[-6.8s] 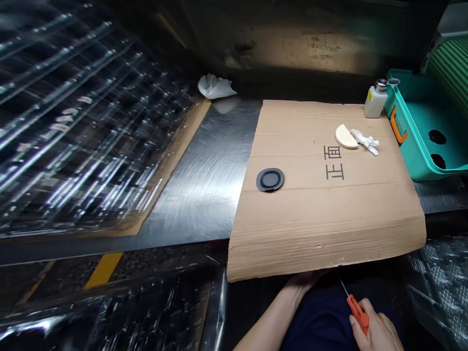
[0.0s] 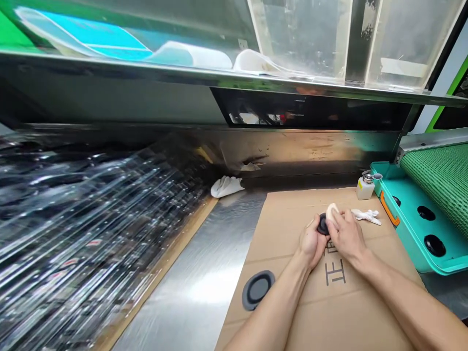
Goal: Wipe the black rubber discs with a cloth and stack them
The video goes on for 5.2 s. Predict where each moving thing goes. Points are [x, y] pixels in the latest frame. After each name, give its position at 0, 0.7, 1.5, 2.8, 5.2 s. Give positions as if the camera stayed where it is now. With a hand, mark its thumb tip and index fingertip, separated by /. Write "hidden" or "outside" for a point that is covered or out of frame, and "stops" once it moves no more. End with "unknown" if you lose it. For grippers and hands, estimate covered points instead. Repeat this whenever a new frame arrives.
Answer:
black rubber disc: [323, 224] [320, 225] [336, 235] [329, 228] hidden
cream half-round sponge: [331, 212] [376, 249] stops
small white cloth: [366, 215] [359, 215] [372, 178] [337, 225] [360, 223]
left hand: [318, 215]/[328, 212] [311, 213]/[320, 212] [331, 219]/[339, 221] [324, 213]/[331, 216] unknown
right hand: [326, 230]/[324, 217] [359, 216]/[356, 213] [376, 178]/[372, 177] [338, 231]/[332, 230] outside

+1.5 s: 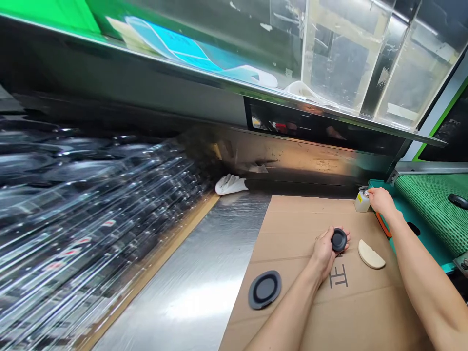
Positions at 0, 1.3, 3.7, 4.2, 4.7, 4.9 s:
black rubber disc: [339, 240] [332, 233] hidden hidden hidden hidden
black rubber disc: [458, 201] [458, 201] [458, 201] [405, 190] [331, 235] [332, 235]
cream half-round sponge: [371, 255] [371, 255] [371, 255] [371, 255] [364, 250] [362, 248]
small white cloth: [367, 193] [337, 232] [375, 221] stops
right hand: [372, 193]/[368, 192] [339, 237]/[333, 236] outside [396, 194]/[397, 186] [345, 229]/[341, 224] [362, 248]/[359, 243]

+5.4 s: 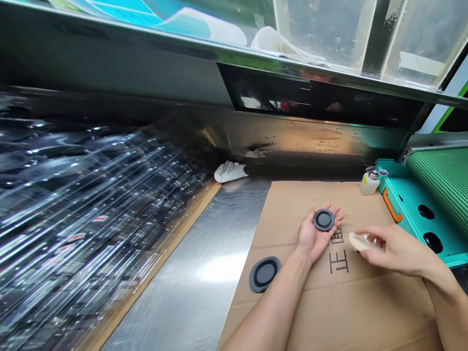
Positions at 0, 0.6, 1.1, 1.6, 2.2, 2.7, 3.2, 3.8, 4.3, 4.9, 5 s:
cream half-round sponge: [359, 242] [324, 216] [352, 220] [343, 224] [338, 219] [339, 219] [343, 212] [339, 207] [343, 212] [348, 220] [345, 226]
right hand: [366, 251]/[356, 237] [324, 226]/[323, 212] [353, 214]/[350, 219] [342, 214]/[340, 211] [338, 219]/[330, 213] [336, 226]/[334, 215] [341, 216]/[337, 217] [334, 215]/[335, 204] [337, 214]/[337, 204] [344, 214]/[339, 210] [340, 217]/[335, 216]

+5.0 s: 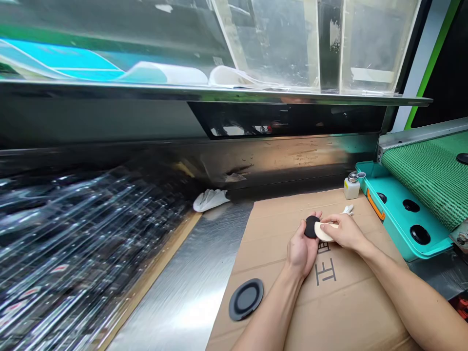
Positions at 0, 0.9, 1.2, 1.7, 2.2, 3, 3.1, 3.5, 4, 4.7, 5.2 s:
black rubber disc: [312, 227] [316, 228] [312, 229] [315, 226] [302, 224] [311, 226] [312, 225] [312, 224] [308, 223] [309, 227] [312, 224]
cream half-round sponge: [323, 231] [322, 213] [313, 228] [313, 232] [329, 262] stops
small white cloth: [348, 210] [348, 210] [348, 210] [348, 210] [338, 219] [348, 184] [351, 172] [349, 174] [310, 192] [297, 222] [313, 219]
left hand: [304, 219]/[313, 210] [307, 223]/[317, 211] [306, 222]/[317, 211] [307, 220]/[317, 210] [292, 219]/[304, 211] [302, 217]/[314, 213] [302, 217]/[313, 214] [300, 216]/[312, 213] [297, 216]/[308, 211] [305, 218]/[313, 214] [304, 218]/[314, 213]
right hand: [322, 224]/[319, 224] [321, 218]/[320, 209] [318, 220]/[317, 211] [319, 220]/[319, 210] [344, 203]/[352, 211] [351, 183]/[349, 184] [357, 174]/[355, 177] [358, 173]/[357, 176] [329, 190]/[328, 194] [313, 221]/[309, 220] [320, 219]/[319, 220]

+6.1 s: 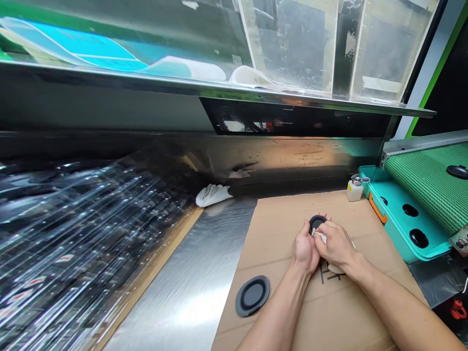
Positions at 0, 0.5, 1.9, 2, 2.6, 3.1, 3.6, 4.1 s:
black rubber disc: [317, 224] [319, 227] [315, 226] [316, 226] [313, 225] [306, 221] [306, 222] [311, 222]
cream half-round sponge: [338, 260] [338, 260] [338, 260] [338, 260] [338, 260] [338, 260] [340, 228] [316, 216]
small white cloth: [320, 235] [321, 216] [321, 221] [322, 221] [314, 233] [344, 215] [375, 213] [375, 213]
left hand: [309, 220]/[319, 213] [311, 220]/[321, 216] [310, 219]/[318, 214] [309, 219]/[318, 215] [305, 220]/[315, 213] [294, 216]/[305, 210] [298, 217]/[304, 210] [307, 217]/[315, 211]
right hand: [317, 234]/[315, 237] [323, 219]/[322, 222] [324, 222]/[320, 223] [323, 224]/[319, 224] [315, 234]/[313, 237] [345, 215]/[344, 218] [339, 239]/[336, 235] [314, 230]/[308, 222]

